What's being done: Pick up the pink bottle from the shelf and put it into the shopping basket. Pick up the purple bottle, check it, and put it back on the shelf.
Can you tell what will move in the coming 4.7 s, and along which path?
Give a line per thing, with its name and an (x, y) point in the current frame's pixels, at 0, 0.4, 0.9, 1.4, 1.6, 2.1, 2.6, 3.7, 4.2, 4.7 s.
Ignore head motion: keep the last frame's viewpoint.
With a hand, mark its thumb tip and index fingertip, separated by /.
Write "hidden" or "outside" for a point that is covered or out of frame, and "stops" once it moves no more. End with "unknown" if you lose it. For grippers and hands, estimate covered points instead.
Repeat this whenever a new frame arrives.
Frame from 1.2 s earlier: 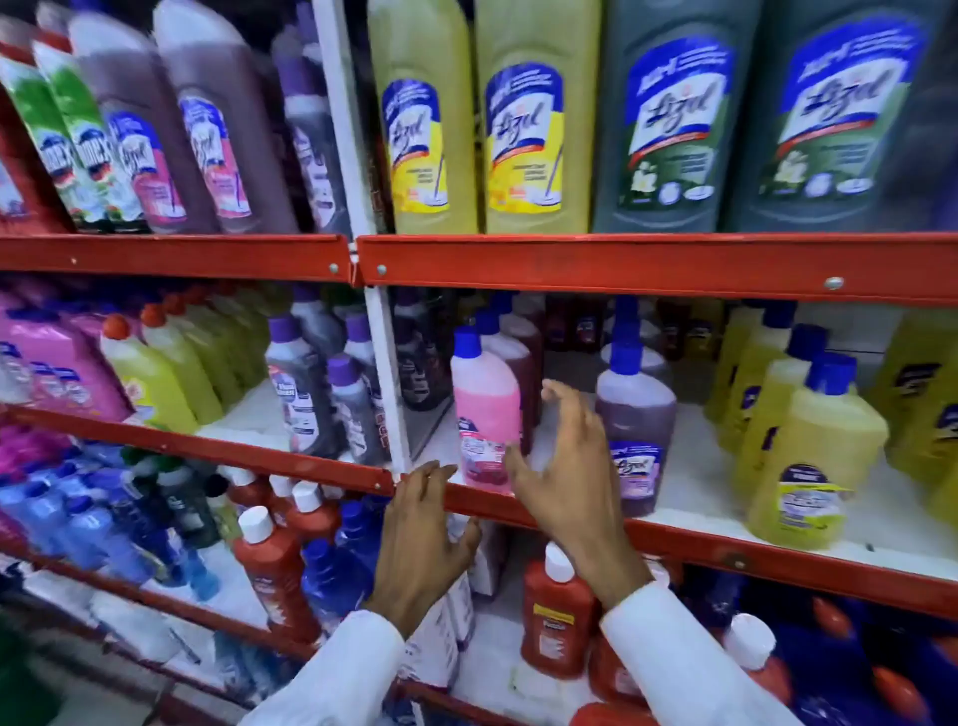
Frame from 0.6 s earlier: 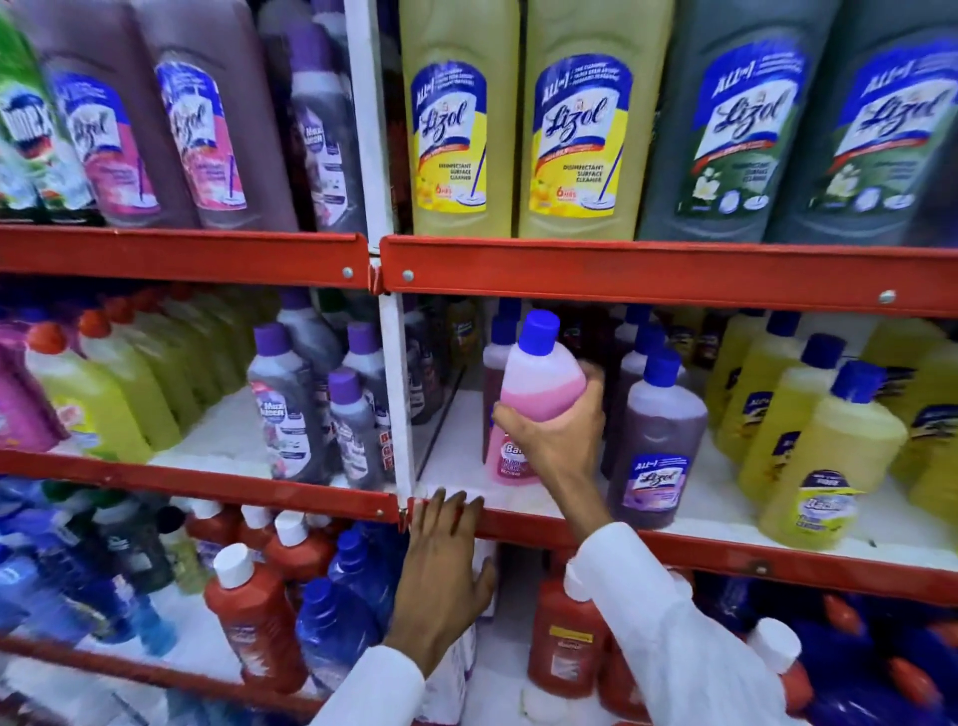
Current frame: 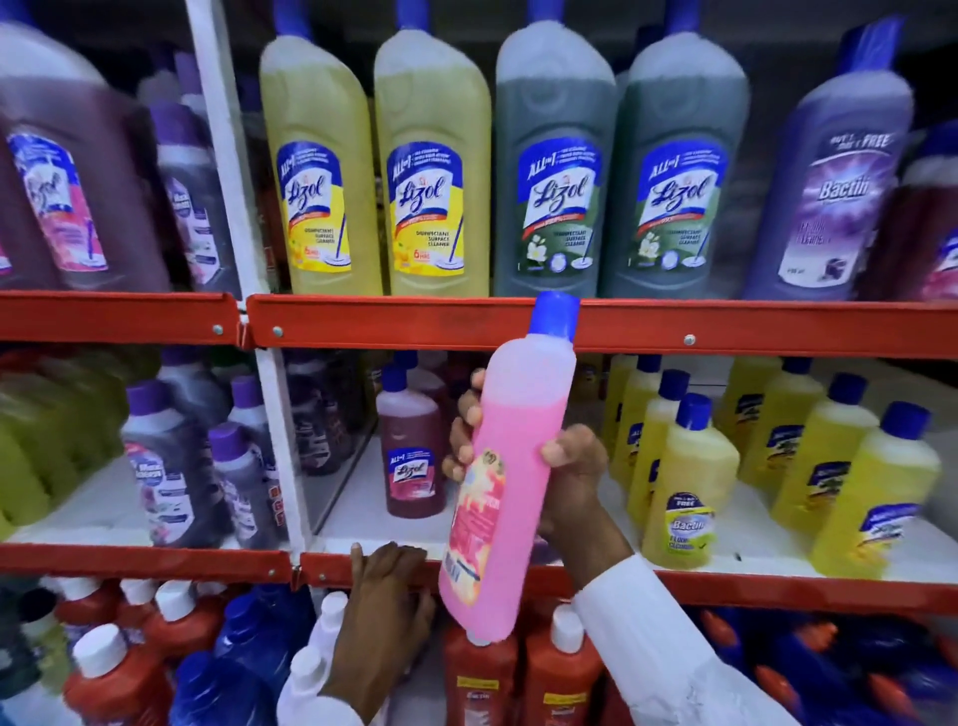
pink floor cleaner bottle: (506, 472) (494, 469) (603, 690) outside outside outside stops
purple Lizol bottle: (540, 478) (540, 478) (540, 478) (540, 478) (540, 478) (540, 478) (540, 478) (693, 473) (623, 454) (544, 469)
left hand: (432, 599)/(430, 579) (418, 602)/(429, 544) outside/(586, 700) outside outside outside (503, 600)/(508, 561) (501, 611)/(500, 568) stops
right hand: (526, 443)/(458, 384) (462, 492)/(495, 403) outside/(617, 636) outside outside outside (537, 522)/(600, 473) (706, 509)/(639, 427) (569, 462)/(651, 420) (500, 471)/(566, 444)

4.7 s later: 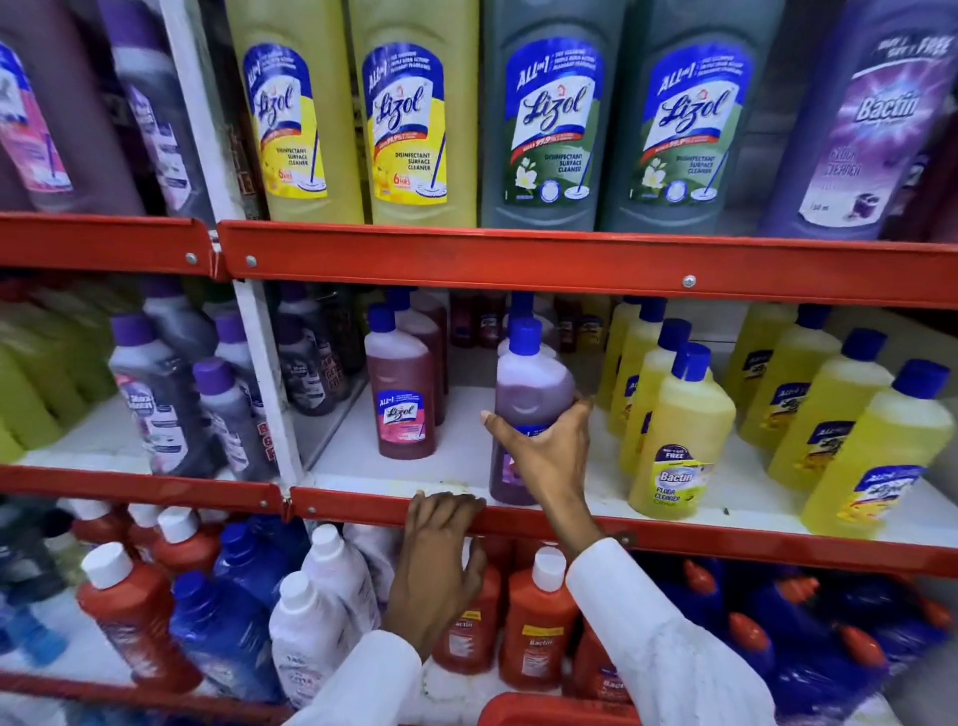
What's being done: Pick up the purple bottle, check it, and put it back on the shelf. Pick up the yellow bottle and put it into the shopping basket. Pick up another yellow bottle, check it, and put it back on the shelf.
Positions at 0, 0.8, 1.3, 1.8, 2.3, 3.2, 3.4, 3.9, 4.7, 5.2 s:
yellow Bactin bottle: (681, 437) (681, 437) (745, 432) (823, 417) (832, 503) outside outside outside hidden hidden
yellow Lizol bottle: (879, 454) (879, 454) (879, 454) (879, 454) (879, 454) (879, 454) (879, 454) (879, 454) (913, 433) outside
left hand: (480, 547)/(487, 505) (570, 548)/(571, 506) (618, 556)/(624, 511) (616, 557)/(623, 513) (743, 635)/(714, 543) outside outside (708, 688)/(743, 655) (735, 582)/(740, 512) (735, 578)/(742, 510)
right hand: (485, 415)/(555, 391) (643, 452)/(706, 442) (718, 447)/(717, 404) (761, 420)/(803, 376) (745, 503)/(815, 447) outside outside (812, 665)/(807, 651) (902, 451)/(904, 412) outside/(940, 429)

